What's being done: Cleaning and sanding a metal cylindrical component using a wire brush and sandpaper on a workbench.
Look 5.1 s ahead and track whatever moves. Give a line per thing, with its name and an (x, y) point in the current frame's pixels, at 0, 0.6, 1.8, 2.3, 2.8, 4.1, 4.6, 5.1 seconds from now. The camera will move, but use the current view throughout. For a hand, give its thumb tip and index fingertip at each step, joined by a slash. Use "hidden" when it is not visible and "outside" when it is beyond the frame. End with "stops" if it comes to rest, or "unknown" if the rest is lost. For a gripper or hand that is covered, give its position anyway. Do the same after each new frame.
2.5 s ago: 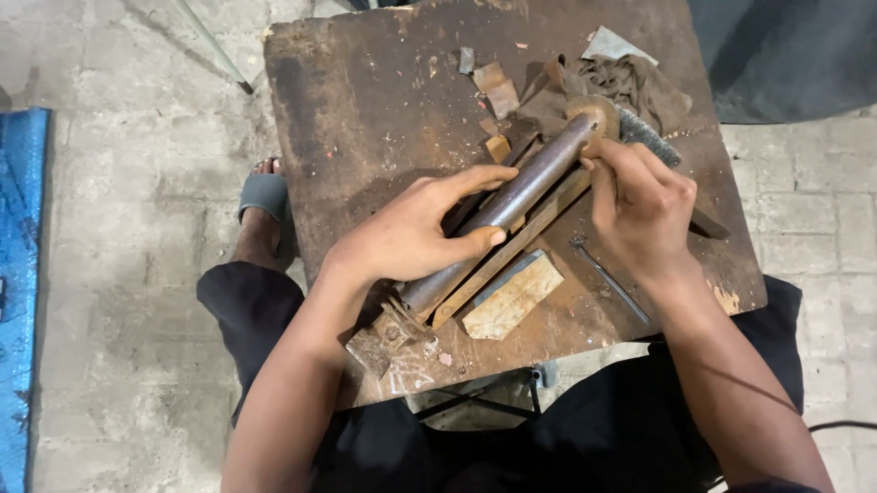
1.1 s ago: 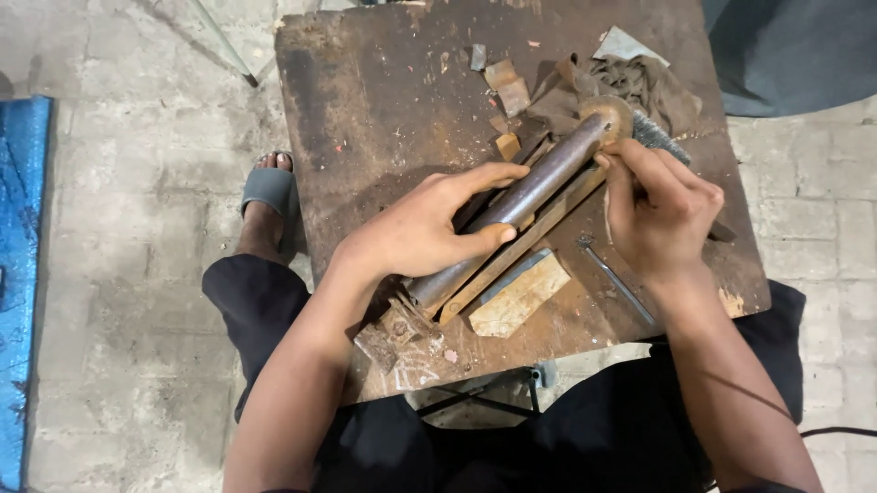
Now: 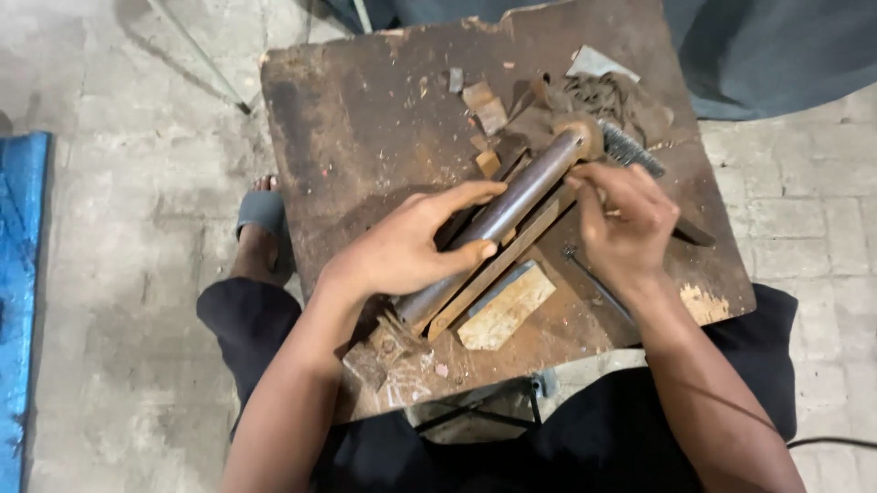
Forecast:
thin metal hand tool: (575, 175) (623, 169) (614, 187) (609, 179) (601, 183) (597, 184) (625, 184) (602, 185)
left hand: (482, 254)/(497, 192) (493, 245)/(505, 186) stops
right hand: (578, 177)/(575, 178) (671, 159)/(668, 159) (648, 203)/(632, 205) (631, 182)/(627, 187) (617, 190)/(620, 212) (618, 200)/(618, 221) (656, 196)/(662, 200) (633, 188)/(632, 198)

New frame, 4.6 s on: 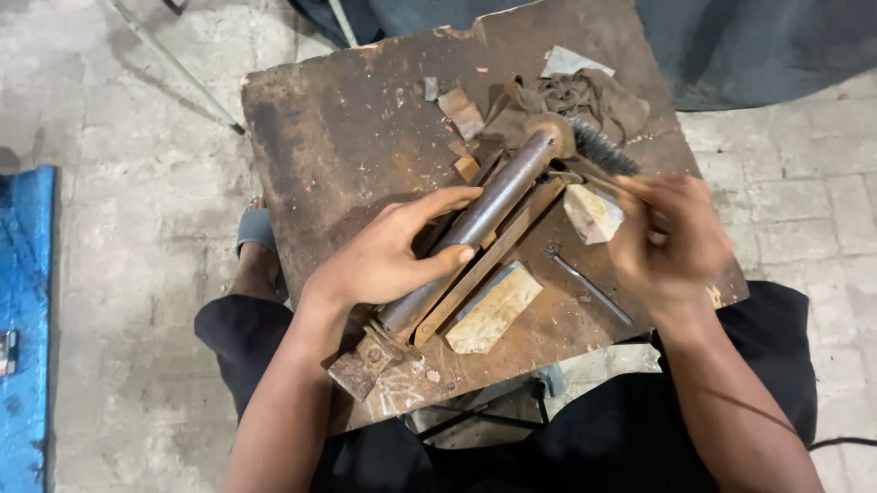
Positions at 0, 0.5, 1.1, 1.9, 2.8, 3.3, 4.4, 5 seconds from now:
thin metal hand tool: (598, 179) (578, 181) (581, 176) (600, 177) (588, 180) (576, 177) (579, 184) (572, 180)
right hand: (629, 189)/(635, 192) (608, 183)/(609, 192) (604, 183)/(603, 188) (631, 186)/(628, 185) (625, 189)/(610, 189) (603, 189)/(588, 191) (604, 191)/(590, 199) (595, 192)/(584, 197)

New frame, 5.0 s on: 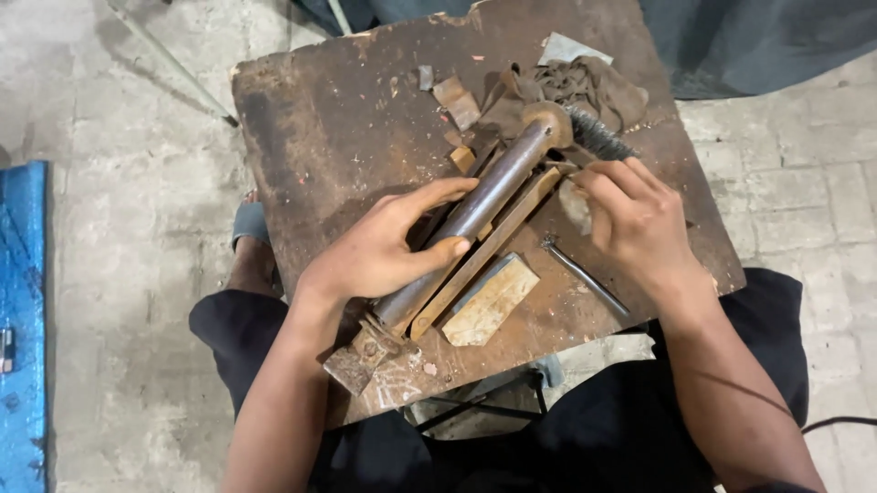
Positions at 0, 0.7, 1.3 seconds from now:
right hand: (593, 181)/(582, 186) (620, 180)/(599, 183) (628, 194)/(597, 197)

